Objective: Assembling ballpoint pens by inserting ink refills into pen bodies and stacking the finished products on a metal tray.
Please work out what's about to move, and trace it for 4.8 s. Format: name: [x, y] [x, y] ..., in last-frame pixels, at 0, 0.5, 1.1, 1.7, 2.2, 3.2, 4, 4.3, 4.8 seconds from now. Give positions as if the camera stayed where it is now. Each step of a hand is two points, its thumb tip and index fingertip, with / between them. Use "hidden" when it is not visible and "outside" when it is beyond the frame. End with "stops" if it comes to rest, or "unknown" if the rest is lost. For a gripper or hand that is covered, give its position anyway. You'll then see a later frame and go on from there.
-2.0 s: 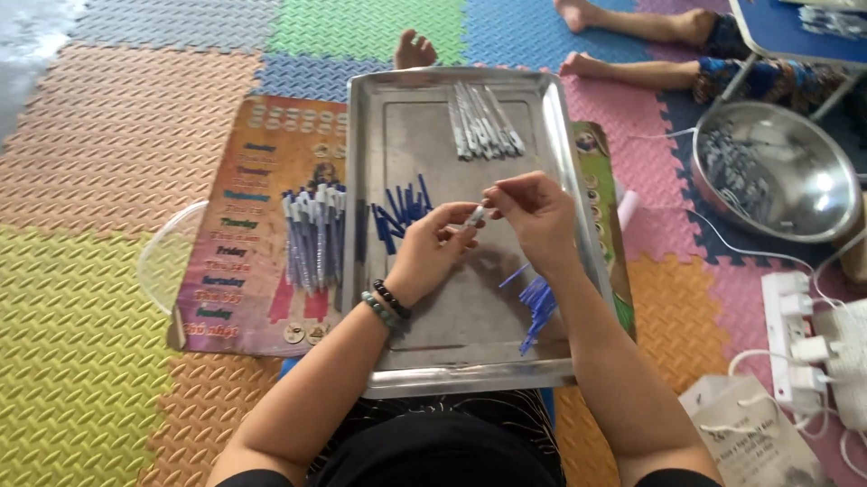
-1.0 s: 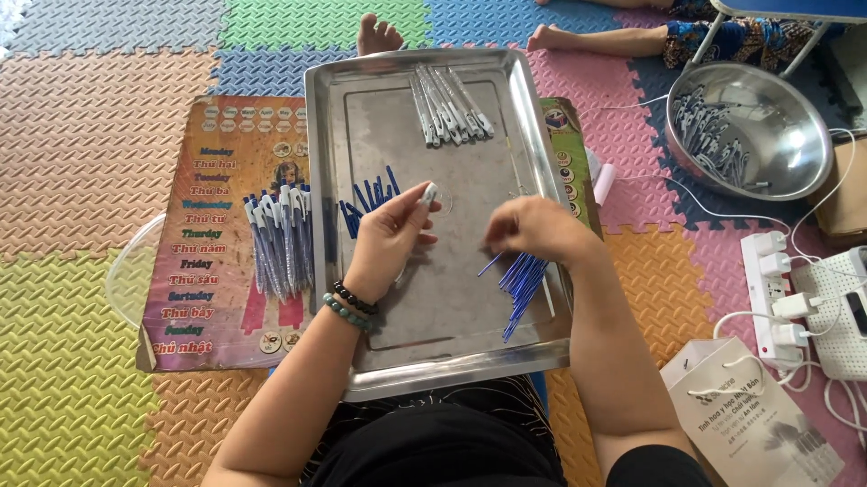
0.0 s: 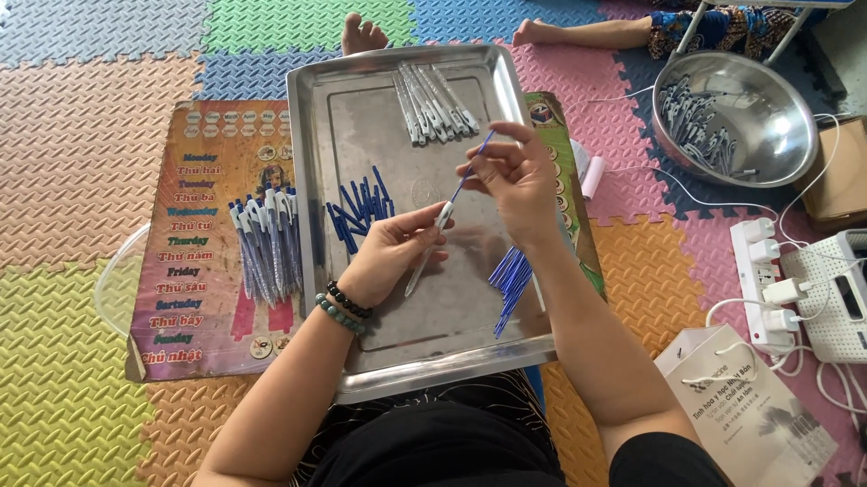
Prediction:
clear pen barrel with white clip: [429, 248] [355, 201] [407, 222] [416, 224] stops
thin blue ink refill: [470, 168] [354, 194] [408, 231] [417, 235] [422, 245] hidden hidden hidden hidden
dark blue pen plunger: hidden hidden [455, 183] [456, 189] [459, 176] [448, 187] [439, 195] hidden hidden
left hand: [436, 233]/[442, 205] [341, 188]/[332, 151] [401, 217]/[394, 164] [412, 222]/[409, 170] [420, 232]/[424, 196] [415, 220]/[426, 200] [411, 218]/[426, 201] [412, 218]/[426, 202] [417, 224]/[431, 208]
right hand: [475, 158]/[495, 125] [395, 227]/[392, 229] [446, 173]/[449, 154] [451, 174]/[450, 161] [466, 162]/[467, 146] [457, 174]/[454, 167] [444, 190]/[442, 194] [441, 191]/[448, 201] [443, 193]/[448, 211]

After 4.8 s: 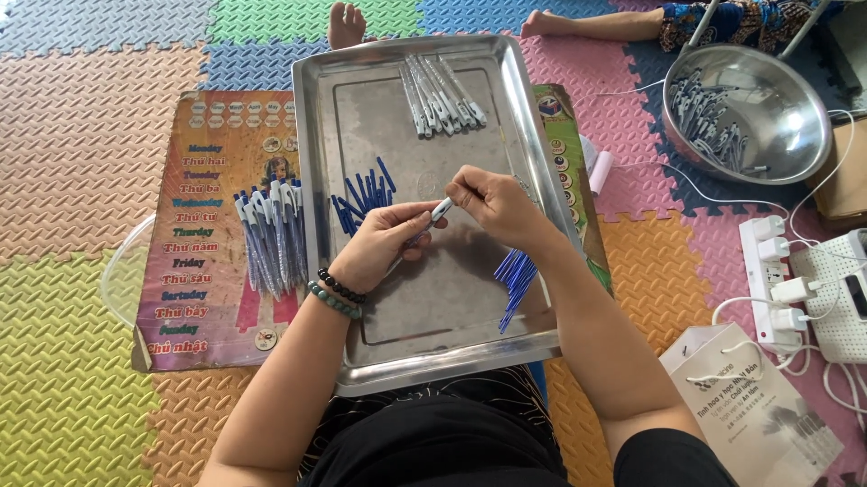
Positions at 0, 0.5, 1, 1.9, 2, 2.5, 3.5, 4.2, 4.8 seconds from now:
clear pen barrel with white clip: [427, 225] [428, 223] [318, 183] hidden hidden hidden hidden hidden hidden
clear pen barrel with white clip: hidden hidden hidden hidden hidden [424, 133] [432, 209] [435, 220] [423, 255]
thin blue ink refill: hidden hidden hidden hidden hidden [527, 185] [448, 166] [434, 231] [426, 254]
left hand: [425, 218]/[439, 203] [426, 220]/[441, 204] [333, 184]/[328, 161] [405, 128]/[428, 107] [428, 126]/[445, 98] [420, 115]/[436, 110] [432, 202]/[435, 183] [431, 204]/[435, 188] [441, 233]/[454, 224]
right hand: [452, 188]/[456, 205] [453, 184]/[463, 210] [492, 229]/[490, 228] [513, 258]/[515, 254] [511, 257]/[513, 251] [522, 186]/[529, 139] [476, 146]/[465, 112] [485, 159]/[488, 145] [481, 176]/[484, 169]

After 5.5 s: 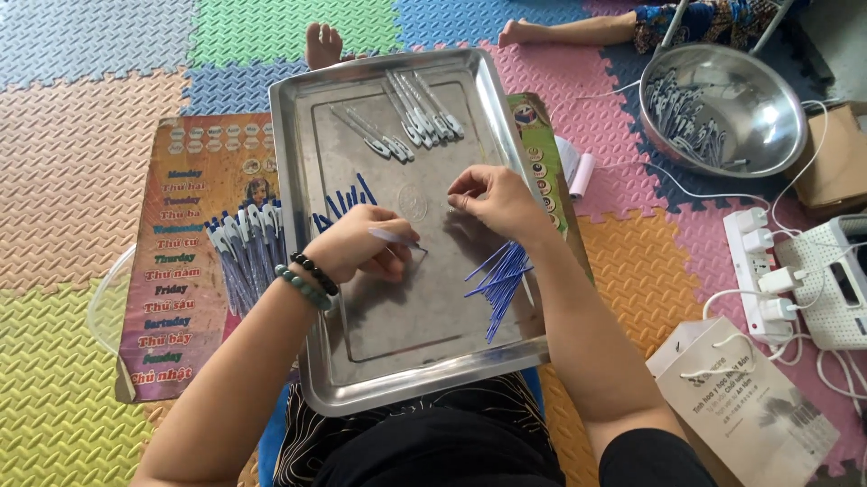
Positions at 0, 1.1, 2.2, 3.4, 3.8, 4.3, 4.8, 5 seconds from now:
clear pen barrel with white clip: [396, 239] [408, 245] [416, 245] [409, 248] [414, 251] [401, 245] [403, 242] [405, 238]
thin blue ink refill: [404, 242] [446, 232] [446, 232] [467, 180] [459, 191] [445, 187] [449, 187] [437, 197]
left hand: [411, 233]/[412, 241] [414, 223]/[415, 200] [418, 232]/[422, 206] [415, 235]/[418, 211] [420, 243]/[427, 218] [406, 236]/[411, 209] stops
right hand: [450, 204]/[453, 196] [449, 169]/[452, 164] [433, 191]/[435, 187] [505, 132]/[495, 154] [482, 145]/[476, 165] [476, 146]/[460, 146] [483, 144]/[466, 139] [452, 162]/[448, 149]

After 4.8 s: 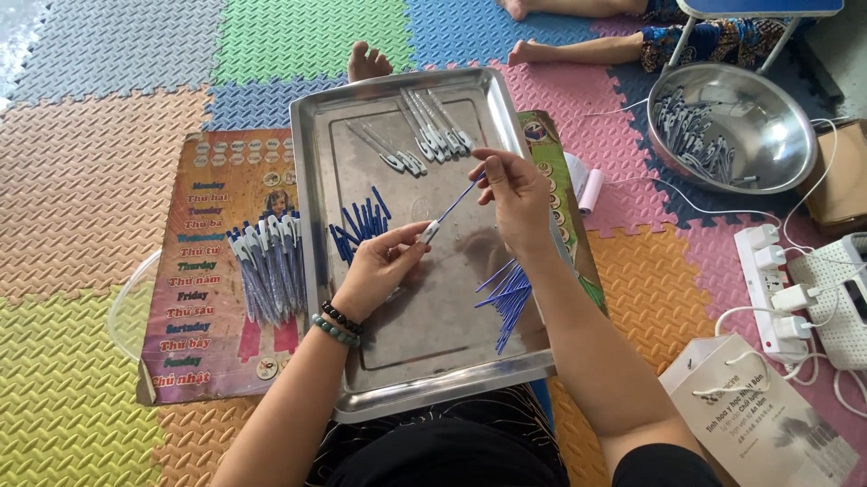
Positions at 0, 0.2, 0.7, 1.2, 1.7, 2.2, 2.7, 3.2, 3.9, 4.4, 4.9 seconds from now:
clear pen barrel with white clip: [415, 252] [417, 248] [346, 217] [339, 219] [389, 232] [403, 234] [407, 234] [409, 233] [412, 229] [416, 230] [376, 213]
thin blue ink refill: [459, 199] [448, 208] [397, 217] [345, 226] [392, 246] hidden hidden hidden hidden hidden hidden
dark blue pen plunger: hidden hidden hidden hidden [427, 212] [438, 199] [441, 201] [442, 199] [437, 207] hidden hidden
left hand: [421, 250]/[425, 225] [420, 250]/[424, 225] [335, 203]/[330, 184] [325, 209]/[314, 189] [383, 221]/[378, 198] [407, 233]/[410, 204] [410, 234]/[416, 206] [411, 233]/[419, 210] [412, 234]/[421, 212] [414, 245]/[421, 206] [382, 226]/[382, 200]
right hand: [492, 157]/[476, 153] [462, 175]/[458, 162] [414, 211]/[410, 195] [388, 259]/[391, 250] [445, 204]/[444, 205] [457, 184]/[452, 190] [444, 194]/[450, 181] [450, 190]/[451, 181] [440, 203]/[435, 201] [436, 204]/[431, 209] [446, 214]/[444, 211]

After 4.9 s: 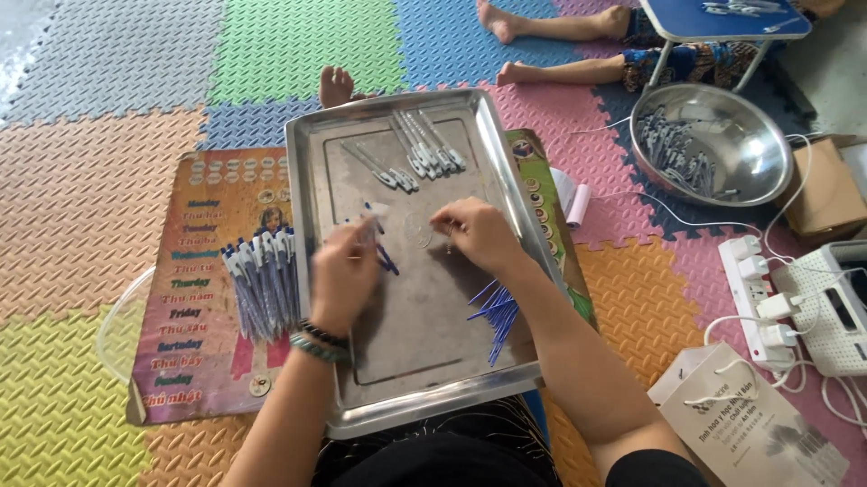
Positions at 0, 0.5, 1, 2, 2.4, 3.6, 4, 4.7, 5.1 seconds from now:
clear pen barrel with white clip: hidden hidden hidden [419, 249] [416, 253] [403, 265] [412, 276] [414, 275] [411, 270]
thin blue ink refill: hidden hidden hidden hidden hidden hidden [470, 293] [433, 205] [442, 190]
left hand: [372, 240]/[372, 215] [285, 254]/[265, 227] [363, 191]/[371, 164] [425, 242]/[426, 219] [422, 247]/[424, 224] [406, 255]/[402, 218] [408, 262]/[407, 223] [416, 269]/[421, 232] [410, 269]/[416, 232]
right hand: [435, 228]/[433, 225] [450, 242]/[447, 243] [448, 235]/[450, 231] [435, 202]/[441, 190] [436, 214]/[442, 201] [474, 286]/[474, 279] [476, 294]/[477, 286] [441, 183]/[451, 155] [460, 166]/[476, 140]

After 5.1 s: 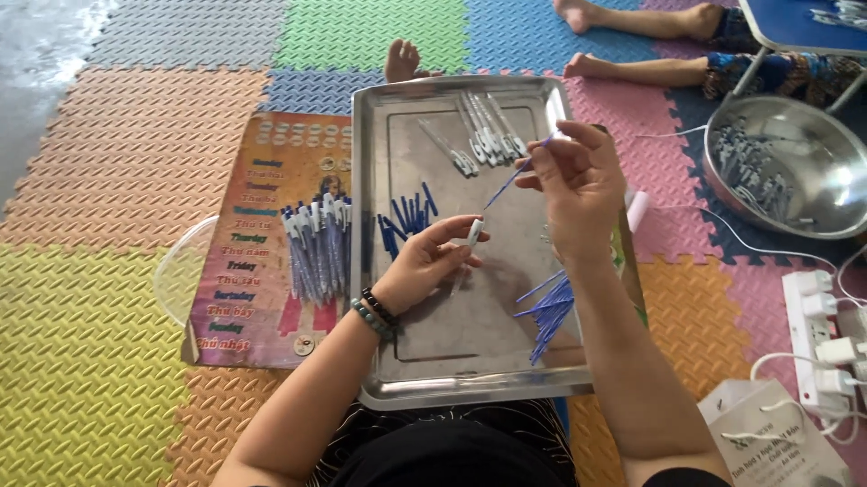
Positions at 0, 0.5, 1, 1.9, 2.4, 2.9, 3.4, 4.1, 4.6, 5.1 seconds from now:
clear pen barrel with white clip: [466, 253] [437, 232] [429, 233] [428, 242] [444, 238] [445, 236] [443, 234] [439, 237] hidden hidden
thin blue ink refill: [515, 176] [455, 194] [430, 238] hidden hidden hidden hidden hidden hidden hidden
left hand: [465, 253]/[476, 216] [436, 229]/[442, 196] [423, 219]/[421, 179] [431, 227]/[440, 201] [443, 235]/[455, 214] [443, 233]/[456, 213] [440, 231]/[453, 212] [440, 228]/[452, 218] [354, 207]/[345, 181] [329, 210]/[312, 188]
right hand: [538, 152]/[559, 127] [467, 189]/[462, 175] [462, 254]/[467, 248] [488, 202]/[482, 196] [485, 191]/[492, 185] [482, 194]/[486, 189] [473, 202]/[472, 199] [464, 208]/[465, 218] [538, 253]/[539, 250] [555, 221]/[559, 219]

